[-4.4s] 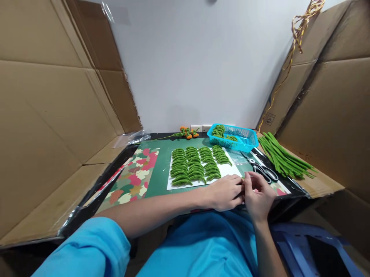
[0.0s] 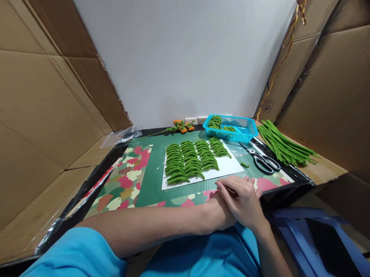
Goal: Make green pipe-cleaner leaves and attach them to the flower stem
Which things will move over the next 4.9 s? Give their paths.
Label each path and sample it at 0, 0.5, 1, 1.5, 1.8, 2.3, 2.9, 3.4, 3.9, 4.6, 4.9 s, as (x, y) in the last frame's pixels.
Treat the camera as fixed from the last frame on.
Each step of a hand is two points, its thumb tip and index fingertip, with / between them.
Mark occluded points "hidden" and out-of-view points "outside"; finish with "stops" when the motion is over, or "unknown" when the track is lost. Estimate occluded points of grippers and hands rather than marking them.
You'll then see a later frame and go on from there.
long green pipe cleaner: hidden hidden hidden hidden hidden (271, 127) (273, 120) (268, 133) (283, 162) (268, 178) (261, 180)

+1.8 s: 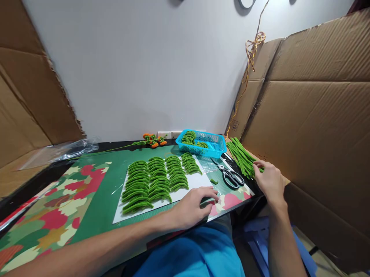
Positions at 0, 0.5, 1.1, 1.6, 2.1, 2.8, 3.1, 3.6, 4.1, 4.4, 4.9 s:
long green pipe cleaner: hidden (238, 146) (240, 141) (232, 155) (243, 183) (233, 199) (228, 202) (227, 205) (230, 196) (227, 197) (228, 204)
left hand: (211, 207)/(220, 203) (209, 207)/(218, 211) (213, 213)/(218, 212) (204, 162)/(214, 141) (220, 186)/(213, 202) (233, 207)/(234, 233) (233, 212)/(227, 231) (234, 220)/(224, 234) (237, 217)/(236, 224) (231, 205)/(235, 211) (233, 220)/(238, 225)
right hand: (255, 164)/(253, 163) (245, 155)/(244, 155) (246, 148)/(246, 149) (242, 167)/(242, 169) (247, 192)/(239, 192) (242, 178)/(240, 182) (241, 181)/(239, 184) (236, 182)/(236, 181) (239, 179)/(235, 177) (239, 179)/(236, 176) (237, 180)/(234, 181)

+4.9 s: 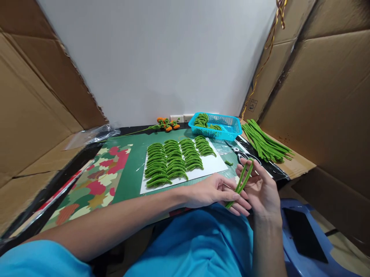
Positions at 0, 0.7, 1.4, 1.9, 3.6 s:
long green pipe cleaner: (242, 183) (240, 183) (241, 183) (242, 182) (230, 183)
left hand: (247, 197)/(251, 202) (246, 200)/(251, 205) (246, 198)/(251, 204) (247, 198)/(250, 205) (244, 177)/(237, 186)
right hand: (252, 160)/(248, 161) (251, 160)/(252, 163) (255, 160)/(256, 163) (254, 160)/(256, 163) (244, 162)/(239, 165)

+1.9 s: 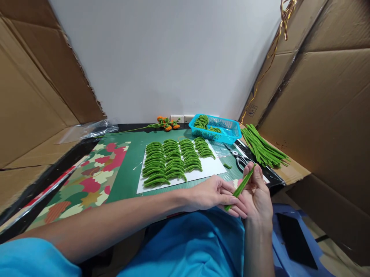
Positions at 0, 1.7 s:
long green pipe cleaner: (241, 186) (230, 187)
left hand: (247, 203)/(249, 210) (244, 181)/(237, 190)
right hand: (254, 165)/(255, 168) (245, 166)/(239, 169)

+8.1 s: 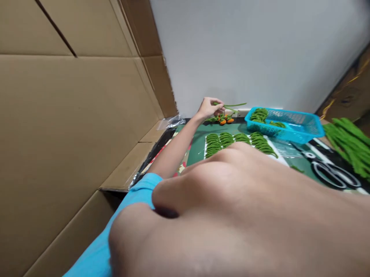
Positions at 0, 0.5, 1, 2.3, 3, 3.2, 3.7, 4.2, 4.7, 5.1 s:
long green pipe cleaner: (227, 106) (227, 108) (235, 115) (245, 109) (241, 114) (244, 115) (242, 115) (242, 117) (246, 113) (248, 112)
left hand: (224, 105)/(224, 105) (223, 105)/(224, 107) (232, 109)/(231, 111) (247, 101)/(242, 106) (241, 98)/(241, 97) (242, 100)/(241, 99) (247, 100)/(247, 98) (250, 102)/(247, 103) (250, 113)/(249, 108) (256, 115)/(252, 116)

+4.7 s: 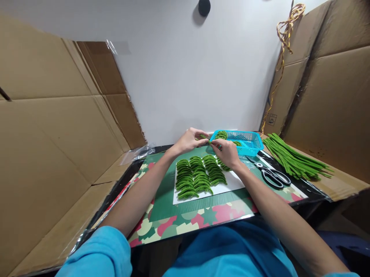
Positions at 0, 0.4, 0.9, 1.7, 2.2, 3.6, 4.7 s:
left hand: (211, 142)/(211, 138) (215, 144)/(214, 144) (215, 141)/(214, 146) (215, 143)/(212, 144) (209, 143)/(205, 146) (213, 137)/(209, 140) (216, 146)/(210, 146)
right hand: (208, 144)/(209, 146) (209, 143)/(209, 142) (209, 144)/(211, 142) (208, 143)/(212, 145) (211, 149)/(203, 147) (213, 139)/(213, 143) (211, 147)/(212, 150)

